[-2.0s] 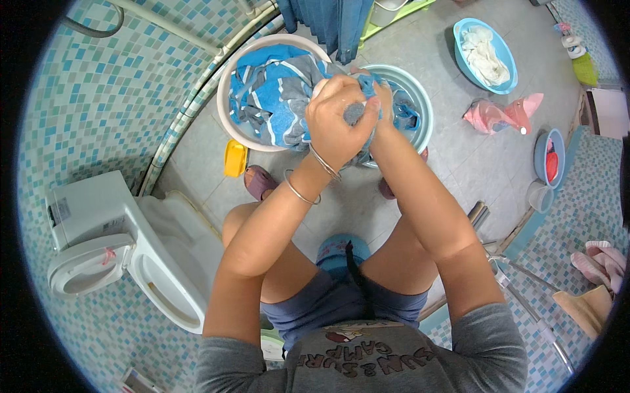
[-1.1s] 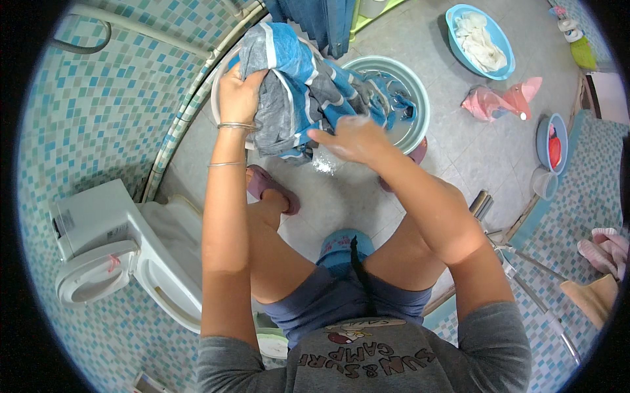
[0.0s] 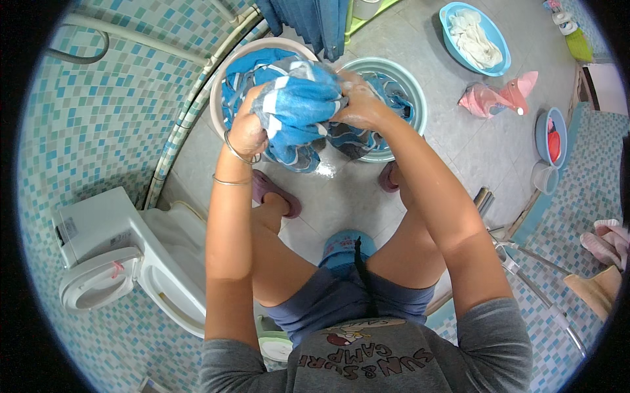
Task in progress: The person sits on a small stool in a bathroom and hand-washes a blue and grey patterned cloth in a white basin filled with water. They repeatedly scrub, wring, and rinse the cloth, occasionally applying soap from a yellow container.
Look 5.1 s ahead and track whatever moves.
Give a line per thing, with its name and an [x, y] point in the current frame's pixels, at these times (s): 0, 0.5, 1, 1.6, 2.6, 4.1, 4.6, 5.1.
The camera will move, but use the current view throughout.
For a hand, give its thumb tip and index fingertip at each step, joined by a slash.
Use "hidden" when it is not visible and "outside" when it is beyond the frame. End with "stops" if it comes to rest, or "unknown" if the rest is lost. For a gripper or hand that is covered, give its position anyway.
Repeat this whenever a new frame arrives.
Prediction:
blue and grey striped cloth: [300, 106] [284, 104] [297, 102] [303, 104] [271, 107] [297, 101] [303, 103] [303, 106]
left hand: [274, 99]/[289, 80] [241, 91]/[247, 77] [270, 100]/[275, 82] [297, 65]/[287, 60] [336, 94]/[322, 88] [272, 82]/[284, 77] [253, 103]/[260, 94] [287, 70]/[266, 61]
right hand: [326, 119]/[337, 70] [316, 99]/[326, 74] [348, 76]/[352, 77] [318, 75]/[306, 83] [326, 68]/[313, 81] [323, 86]/[326, 64] [351, 66]/[341, 66] [309, 78]/[294, 86]

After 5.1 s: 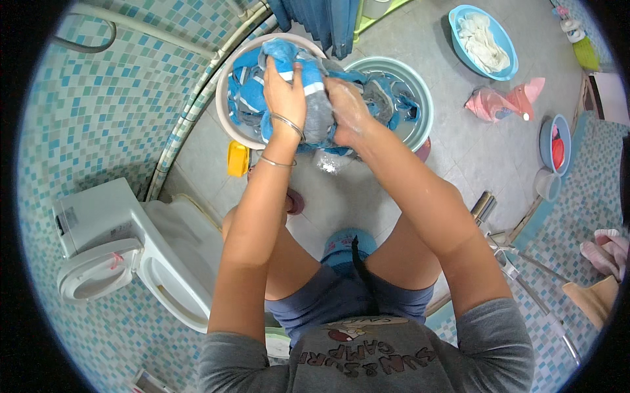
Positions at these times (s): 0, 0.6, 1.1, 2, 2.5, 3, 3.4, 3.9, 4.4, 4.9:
blue and grey striped cloth: [315, 101] [323, 98] [297, 95] [288, 98] [319, 100] [315, 98] [315, 98] [286, 100] [300, 89] [325, 102]
left hand: [301, 64]/[279, 54] [316, 85]/[316, 65] [348, 80]/[332, 67] [347, 85]/[336, 87] [271, 54]/[286, 48] [277, 64]/[253, 42] [295, 80]/[286, 66] [325, 74]/[319, 67] [205, 74]/[217, 69] [307, 62]/[303, 74]
right hand: [322, 73]/[307, 81] [338, 73]/[320, 84] [352, 68]/[340, 75] [338, 71]/[329, 84] [358, 67]/[373, 63] [366, 74]/[360, 69] [356, 59]/[339, 62] [335, 62]/[317, 70] [373, 49]/[361, 46] [324, 70]/[316, 79]

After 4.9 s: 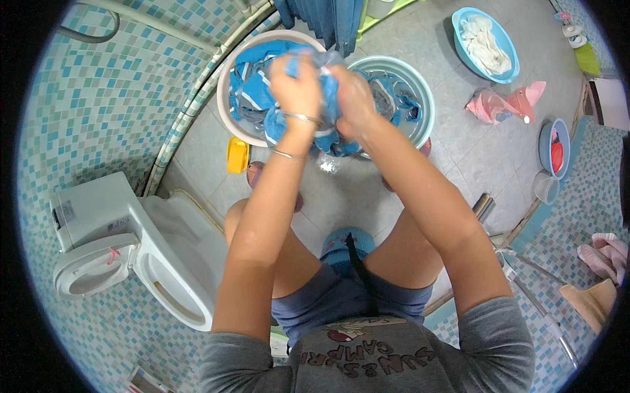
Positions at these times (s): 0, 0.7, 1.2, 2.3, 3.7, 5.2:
blue and grey striped cloth: [327, 98] [312, 100] [294, 94] [282, 95] [313, 96] [316, 98]
left hand: [310, 57]/[306, 69] [299, 54]/[296, 69] [360, 78]/[354, 80] [351, 69]/[339, 80] [255, 46]/[272, 46] [272, 59]/[284, 64]
right hand: [327, 66]/[318, 76] [313, 74]/[301, 83] [353, 53]/[331, 61] [343, 61]/[332, 71] [321, 65]/[324, 64] [344, 81]/[343, 75]

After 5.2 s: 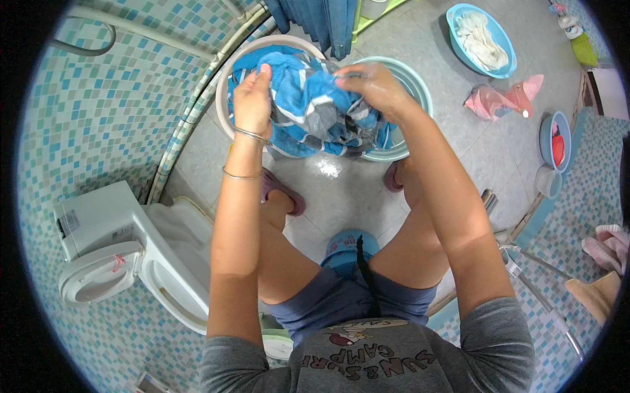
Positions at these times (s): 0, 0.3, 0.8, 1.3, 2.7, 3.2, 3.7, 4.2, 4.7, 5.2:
blue and grey striped cloth: [310, 103] [319, 97] [314, 96] [324, 105] [299, 95] [324, 86] [335, 97] [312, 97] [313, 99] [297, 95]
left hand: [266, 67]/[277, 70] [243, 63]/[258, 66] [249, 69]/[257, 68] [311, 61]/[303, 69] [232, 61]/[264, 56] [266, 98]/[244, 78] [287, 81]/[282, 72] [246, 82]/[259, 72] [296, 65]/[276, 42] [378, 91]/[365, 75]
right hand: [337, 84]/[336, 79] [391, 53]/[386, 51] [366, 50]/[360, 54] [325, 70]/[315, 78] [322, 134]/[337, 107] [394, 60]/[383, 52] [384, 96]/[377, 80] [374, 93]/[375, 92] [319, 87]/[311, 91] [363, 49]/[344, 58]

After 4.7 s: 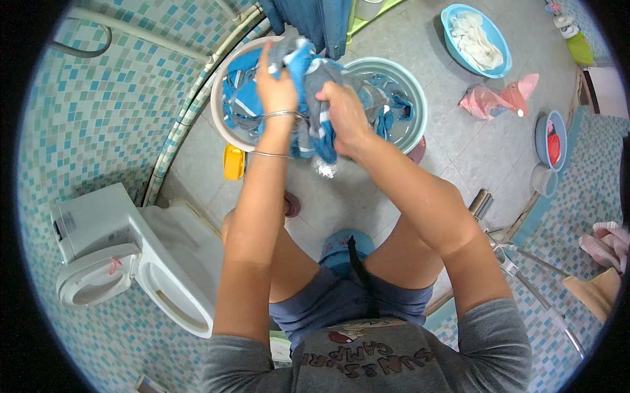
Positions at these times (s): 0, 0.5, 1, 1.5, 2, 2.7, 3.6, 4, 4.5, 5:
blue and grey striped cloth: [310, 98] [294, 93] [312, 104] [280, 98] [315, 103] [327, 90] [290, 98] [286, 96] [314, 102] [303, 97]
left hand: [294, 64]/[274, 41] [375, 90]/[361, 74] [298, 61]/[301, 65] [359, 89]/[349, 93] [305, 65]/[303, 72] [295, 95]/[297, 92] [371, 98]/[361, 83] [348, 98]/[347, 91] [301, 74]/[299, 77] [291, 86]/[293, 56]
right hand: [316, 86]/[307, 90] [360, 49]/[341, 57] [324, 71]/[308, 89] [344, 49]/[335, 65] [320, 70]/[309, 89] [384, 71]/[372, 63] [356, 58]/[343, 67] [346, 60]/[335, 72] [324, 71]/[312, 87] [315, 105]/[326, 72]

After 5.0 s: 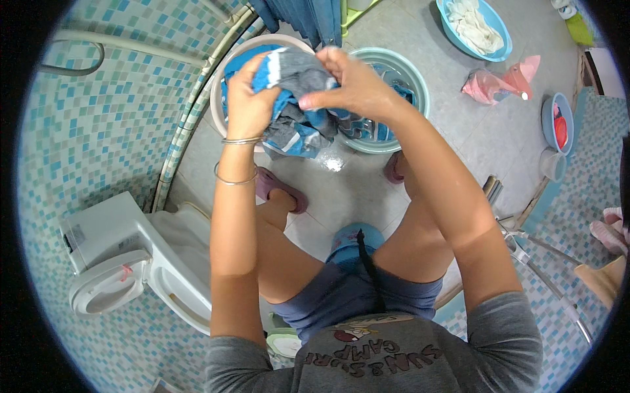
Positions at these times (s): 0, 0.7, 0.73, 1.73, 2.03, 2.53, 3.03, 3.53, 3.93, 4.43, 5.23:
blue and grey striped cloth: [293, 96] [296, 93] [290, 96] [313, 85] [307, 87] [295, 80] [312, 93] [320, 95] [271, 96] [307, 99] [309, 98]
left hand: [280, 86]/[279, 56] [234, 101]/[245, 81] [232, 103]/[244, 82] [317, 68]/[300, 46] [292, 44]/[284, 42] [231, 52]/[249, 46] [305, 66]/[293, 64] [315, 62]/[303, 61] [356, 84]/[344, 84] [287, 57]/[285, 71] [328, 117]/[304, 60]
right hand: [304, 103]/[315, 68] [352, 83]/[351, 54] [348, 88]/[349, 53] [331, 57]/[317, 63] [315, 65]/[306, 74] [341, 34]/[323, 46] [319, 62]/[313, 67] [327, 64]/[316, 73] [331, 55]/[324, 64] [313, 70]/[304, 81] [305, 60]/[304, 75]

